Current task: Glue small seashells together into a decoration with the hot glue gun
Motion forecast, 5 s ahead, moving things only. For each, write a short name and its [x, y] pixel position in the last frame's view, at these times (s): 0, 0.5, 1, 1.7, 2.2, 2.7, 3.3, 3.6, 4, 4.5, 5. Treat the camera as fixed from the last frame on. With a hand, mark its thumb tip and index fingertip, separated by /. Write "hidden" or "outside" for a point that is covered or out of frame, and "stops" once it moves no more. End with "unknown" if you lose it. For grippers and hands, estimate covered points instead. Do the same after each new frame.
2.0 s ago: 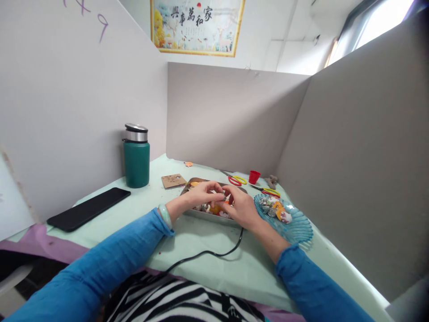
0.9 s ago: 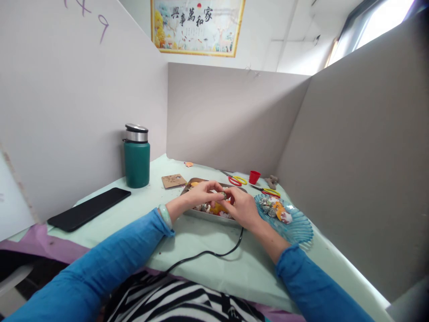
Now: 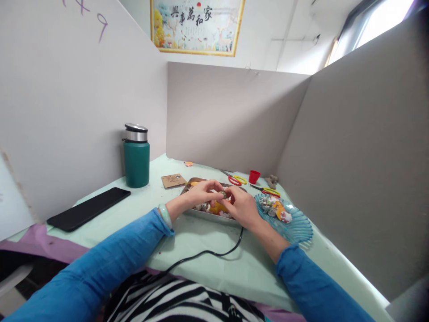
left hand: [224, 196]/[224, 192] [223, 196]/[224, 193] [223, 197]/[224, 193] [223, 196]/[221, 193] [223, 195]/[221, 193] [223, 197]/[221, 193] [223, 196]/[221, 193] [224, 193]/[220, 193] [222, 191]/[220, 191] stops

